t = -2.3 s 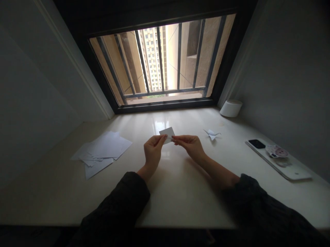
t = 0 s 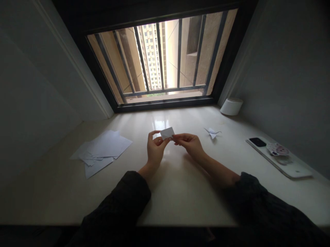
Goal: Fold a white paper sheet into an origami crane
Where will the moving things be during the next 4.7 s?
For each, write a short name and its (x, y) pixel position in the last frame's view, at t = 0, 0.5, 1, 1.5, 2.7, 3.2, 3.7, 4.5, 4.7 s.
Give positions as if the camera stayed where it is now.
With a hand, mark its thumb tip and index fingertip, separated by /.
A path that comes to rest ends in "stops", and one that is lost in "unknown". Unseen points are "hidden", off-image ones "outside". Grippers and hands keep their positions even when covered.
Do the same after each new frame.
small folded white paper: (167, 133) (168, 134) (170, 134) (170, 135) (169, 135) (170, 137) (173, 136) stops
left hand: (170, 139)/(160, 133) (167, 137)/(161, 133) (170, 138)/(164, 132) (169, 136)/(164, 133) (167, 135)/(164, 128) (168, 138)/(169, 136) (172, 139)/(172, 135) (170, 138)/(169, 133) (170, 138)/(169, 132)

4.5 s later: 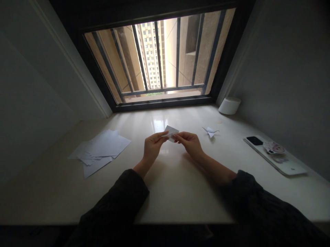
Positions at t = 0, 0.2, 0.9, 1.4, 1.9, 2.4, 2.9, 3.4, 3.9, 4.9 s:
left hand: (169, 138)/(168, 132) (169, 137)/(168, 131) (170, 137)/(168, 131) (170, 138)/(168, 132) (170, 138)/(168, 131) (169, 137)/(161, 126) (172, 139)/(172, 140) (172, 139)/(174, 140) (172, 139)/(176, 139) (171, 138)/(173, 142)
right hand: (174, 136)/(173, 137) (174, 136)/(173, 137) (174, 136)/(175, 137) (175, 135)/(175, 137) (175, 136)/(177, 135) (176, 135)/(182, 136) (175, 137)/(181, 136) (177, 135)/(182, 135) (179, 133)/(182, 133) (173, 139)/(178, 130)

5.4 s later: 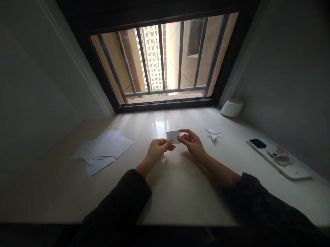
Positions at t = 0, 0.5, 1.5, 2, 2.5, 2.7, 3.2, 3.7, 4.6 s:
left hand: (173, 141)/(174, 145) (174, 144)/(175, 147) (164, 139)/(169, 130) (171, 139)/(172, 133) (171, 139)/(172, 133) (171, 139)/(171, 133) (169, 138)/(168, 130) (170, 137)/(165, 128) (172, 138)/(170, 131)
right hand: (179, 138)/(179, 132) (177, 138)/(178, 144) (176, 139)/(176, 135) (176, 140)/(174, 135) (176, 141)/(175, 136) (176, 139)/(175, 137) stops

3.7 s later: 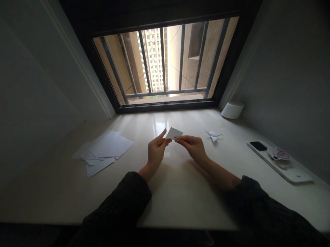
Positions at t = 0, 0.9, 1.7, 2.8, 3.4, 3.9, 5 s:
small folded white paper: (174, 134) (175, 133) (175, 133) (175, 136) (174, 136) (177, 142) (171, 137)
left hand: (171, 139)/(166, 130) (173, 139)/(170, 133) (173, 140)/(171, 134) (174, 142)/(175, 144) (175, 141)/(176, 144) (175, 142)/(176, 141) (171, 137)/(167, 129)
right hand: (177, 141)/(176, 139) (177, 139)/(178, 138) (179, 139)/(182, 137) (177, 143)/(181, 134) (180, 139)/(181, 134) (181, 138)/(179, 136) (176, 142)/(175, 138)

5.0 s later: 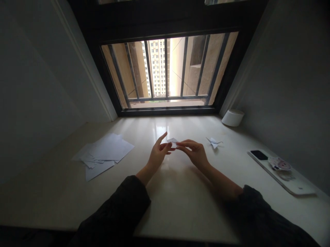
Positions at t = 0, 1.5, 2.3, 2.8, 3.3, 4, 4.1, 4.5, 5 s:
left hand: (172, 143)/(169, 134) (171, 144)/(171, 144) (171, 144)/(169, 148) (173, 145)/(170, 149) (171, 144)/(169, 148) (174, 146)/(163, 146) (174, 145)/(164, 146) (172, 144)/(163, 143) (173, 145)/(169, 143)
right hand: (178, 148)/(177, 144) (178, 146)/(178, 141) (178, 146)/(178, 143) (178, 147)/(179, 144) (178, 146)/(179, 144) (179, 146)/(183, 146) (179, 146)/(183, 146) (179, 145)/(183, 144) (176, 149)/(178, 141)

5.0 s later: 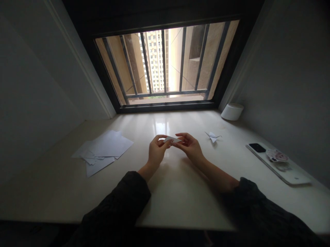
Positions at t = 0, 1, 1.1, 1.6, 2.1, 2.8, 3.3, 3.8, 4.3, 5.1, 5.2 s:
left hand: (172, 140)/(168, 139) (166, 137)/(161, 133) (168, 138)/(163, 134) (170, 139)/(165, 135) (167, 138)/(164, 131) (170, 138)/(173, 138) (167, 137)/(170, 138) (166, 137)/(168, 138) (167, 136)/(166, 131) (171, 141)/(169, 133) (171, 141)/(169, 133)
right hand: (175, 144)/(176, 136) (176, 141)/(173, 134) (175, 140)/(172, 136) (173, 144)/(173, 145) (173, 144)/(172, 145) (173, 141)/(174, 135) (175, 139)/(176, 134) (170, 146)/(172, 138) (173, 141)/(173, 140) (173, 142)/(173, 143) (175, 140)/(175, 142)

